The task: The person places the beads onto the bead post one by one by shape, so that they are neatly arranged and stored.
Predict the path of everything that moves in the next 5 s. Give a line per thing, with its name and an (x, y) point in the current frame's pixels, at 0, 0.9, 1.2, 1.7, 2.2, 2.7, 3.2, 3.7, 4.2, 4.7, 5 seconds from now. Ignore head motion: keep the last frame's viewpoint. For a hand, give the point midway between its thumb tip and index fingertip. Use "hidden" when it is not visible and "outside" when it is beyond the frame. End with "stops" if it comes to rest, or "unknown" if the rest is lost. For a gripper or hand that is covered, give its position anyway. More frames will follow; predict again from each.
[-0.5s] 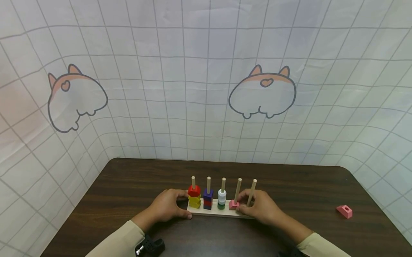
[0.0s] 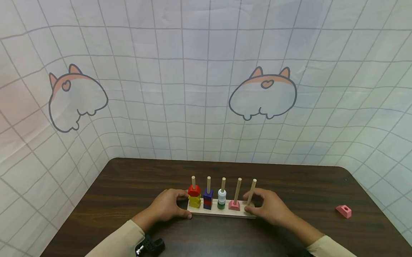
pink trapezoid bead: (344, 211) (344, 211) (344, 211) (344, 212) (334, 210) (312, 203) (290, 196) (279, 189) (271, 182) (263, 177) (258, 176)
right hand: (243, 201) (307, 196) (325, 197) (332, 201) (327, 203) (306, 199) (284, 193) (275, 187) (267, 180) (262, 175) (256, 174)

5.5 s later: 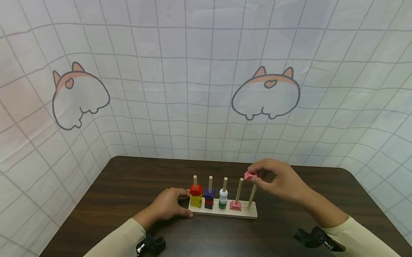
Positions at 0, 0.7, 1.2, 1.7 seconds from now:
pink trapezoid bead: (250, 176) (240, 180) (239, 189) (237, 198)
right hand: (247, 175) (238, 179) (238, 181) (237, 195)

